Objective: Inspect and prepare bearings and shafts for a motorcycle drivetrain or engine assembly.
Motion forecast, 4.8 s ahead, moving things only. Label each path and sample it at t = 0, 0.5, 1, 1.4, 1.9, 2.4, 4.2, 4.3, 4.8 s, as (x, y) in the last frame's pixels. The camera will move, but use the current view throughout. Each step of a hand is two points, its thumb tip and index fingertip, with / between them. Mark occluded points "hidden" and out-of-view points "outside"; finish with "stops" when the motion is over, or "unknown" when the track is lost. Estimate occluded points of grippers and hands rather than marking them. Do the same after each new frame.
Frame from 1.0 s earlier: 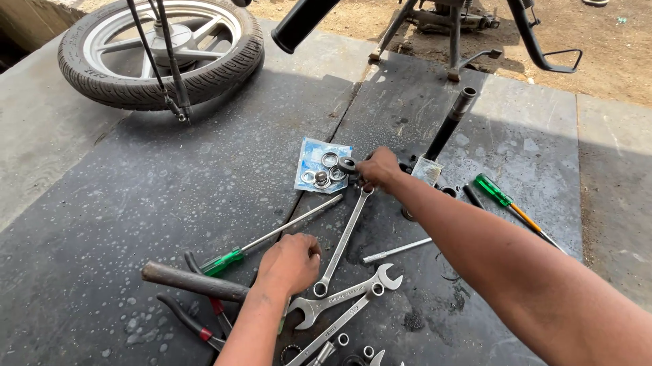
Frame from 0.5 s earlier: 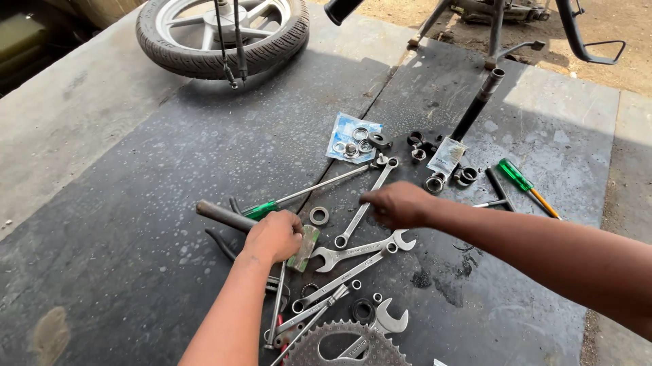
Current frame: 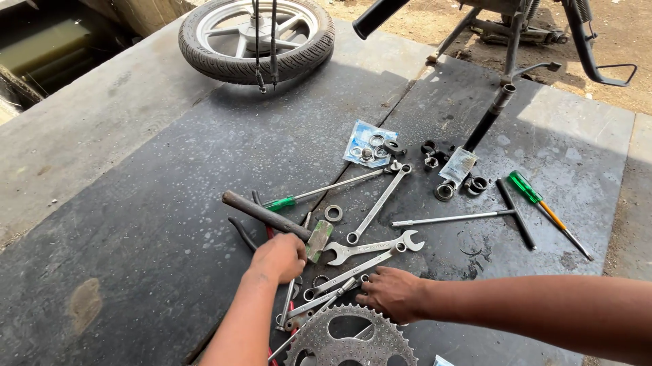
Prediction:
thin black ring: (366, 292) (361, 284) (375, 228) (388, 226) (542, 130) (516, 144) stops
caged ball bearing ring: (321, 282) (332, 267) (343, 251) (380, 232) (540, 133) (502, 157) stops
silver sprocket stand with legs: (349, 344) (349, 344) (349, 344) (349, 344) (349, 344) (349, 344) (401, 338) (437, 317) outside
left hand: (299, 262)/(302, 258) (310, 271)/(312, 270) (339, 251)/(331, 242) (374, 225)/(364, 224) (376, 225)/(367, 225) (369, 237)/(356, 237) (274, 154)/(262, 162) (278, 148)/(267, 156) (281, 164)/(265, 170)
right hand: (387, 313)/(366, 299) (365, 291)/(360, 284) (376, 234)/(369, 221) (387, 236)/(379, 220) (544, 136)/(537, 126) (490, 242)/(480, 242) outside outside/(451, 349) (581, 154)/(626, 189)

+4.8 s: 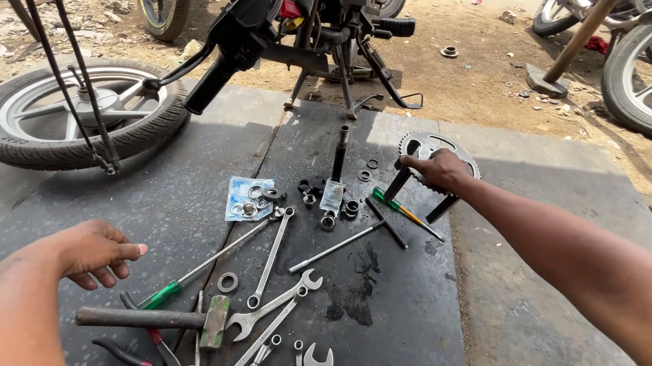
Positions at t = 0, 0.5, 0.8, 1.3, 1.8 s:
silver sprocket stand with legs: (438, 163) (393, 147) (386, 171) stops
left hand: (143, 247)/(126, 258) (166, 248)/(154, 260) (180, 236)/(166, 251) (194, 226)/(181, 238) (192, 212)/(179, 223)
right hand: (400, 163)/(433, 181) (368, 157)/(398, 169) (361, 173)/(366, 153) (352, 162)/(348, 134) (339, 159)/(354, 148)

